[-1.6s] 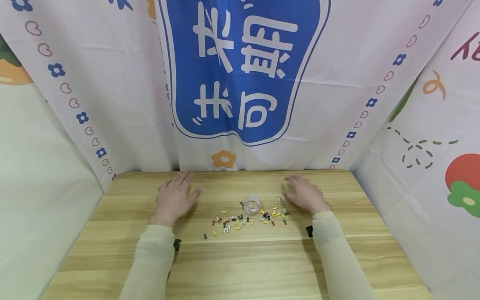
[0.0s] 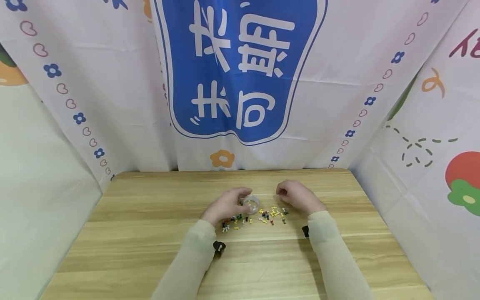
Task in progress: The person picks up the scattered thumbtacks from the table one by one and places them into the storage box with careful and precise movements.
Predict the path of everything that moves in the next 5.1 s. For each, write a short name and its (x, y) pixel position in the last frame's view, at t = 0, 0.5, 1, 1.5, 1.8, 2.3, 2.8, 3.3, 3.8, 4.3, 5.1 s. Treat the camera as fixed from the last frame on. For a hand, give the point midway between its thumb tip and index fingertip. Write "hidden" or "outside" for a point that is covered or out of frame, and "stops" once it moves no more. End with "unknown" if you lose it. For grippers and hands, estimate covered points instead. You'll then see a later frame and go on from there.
white thumbtack: (278, 197) (274, 193) (263, 194) (254, 198) hidden hidden hidden hidden hidden hidden hidden
yellow thumbtack: (274, 208) (274, 208) (274, 208) (274, 208) (274, 208) (274, 208) (274, 208) (272, 207) (270, 203) (264, 197) (253, 200)
right hand: (271, 197) (269, 195) (256, 196) (248, 201) (251, 198) (263, 202) (266, 207) (266, 207) (265, 204) (259, 199) (248, 203)

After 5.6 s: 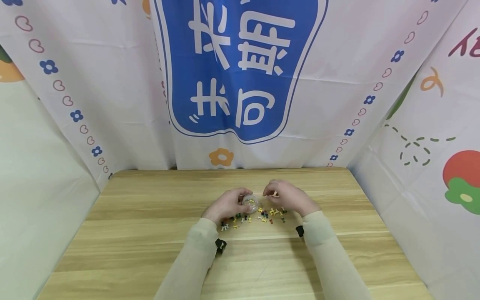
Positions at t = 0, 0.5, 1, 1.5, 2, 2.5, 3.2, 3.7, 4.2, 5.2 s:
white thumbtack: hidden (282, 208) (281, 208) (280, 206) (278, 202) (270, 197) (256, 194) (255, 196) hidden hidden
right hand: (259, 198) (271, 204) (275, 208) (274, 207) (272, 203) (264, 198) (250, 195) (249, 196) (261, 196) (278, 211)

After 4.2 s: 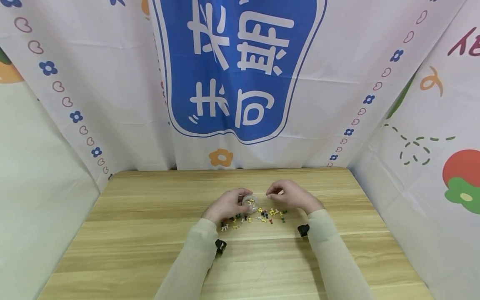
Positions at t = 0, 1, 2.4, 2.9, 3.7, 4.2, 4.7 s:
green thumbtack: (284, 212) (283, 210) (277, 200) (266, 195) (254, 197) (256, 204) (256, 204)
right hand: (261, 196) (278, 211) (271, 201) (260, 196) (250, 198) (265, 202) (271, 210)

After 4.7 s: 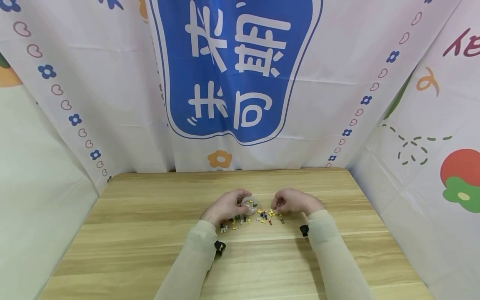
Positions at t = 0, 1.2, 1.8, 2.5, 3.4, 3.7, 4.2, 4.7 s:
yellow thumbtack: (273, 209) (270, 201) (258, 192) (255, 197) hidden hidden hidden hidden
right hand: (270, 211) (265, 201) (252, 194) (252, 198) (273, 212) (273, 213) (273, 209) (272, 205)

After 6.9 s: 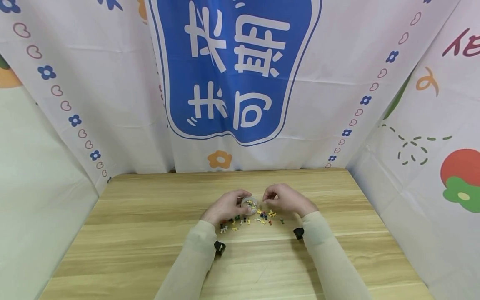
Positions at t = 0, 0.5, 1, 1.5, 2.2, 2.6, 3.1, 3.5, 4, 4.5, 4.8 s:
yellow thumbtack: (271, 215) (271, 215) (269, 213) (270, 209) (270, 208) (268, 203) (258, 198) (253, 200) hidden hidden hidden
right hand: (258, 204) (265, 212) (263, 212) (264, 209) (265, 208) (262, 204) (251, 199) (248, 201) (259, 200) (266, 205) (266, 208)

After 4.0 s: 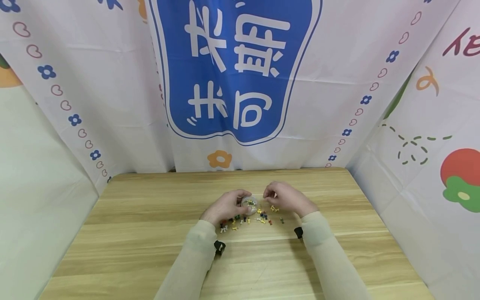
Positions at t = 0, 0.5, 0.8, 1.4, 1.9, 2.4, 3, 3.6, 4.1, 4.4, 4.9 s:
yellow thumbtack: (273, 208) (273, 208) (273, 208) (272, 207) (272, 205) (271, 200) (257, 199) hidden hidden hidden hidden
right hand: (259, 200) (266, 205) (266, 208) (267, 205) (267, 203) (266, 201) (252, 200) (254, 201) (262, 205) (264, 208) (264, 209)

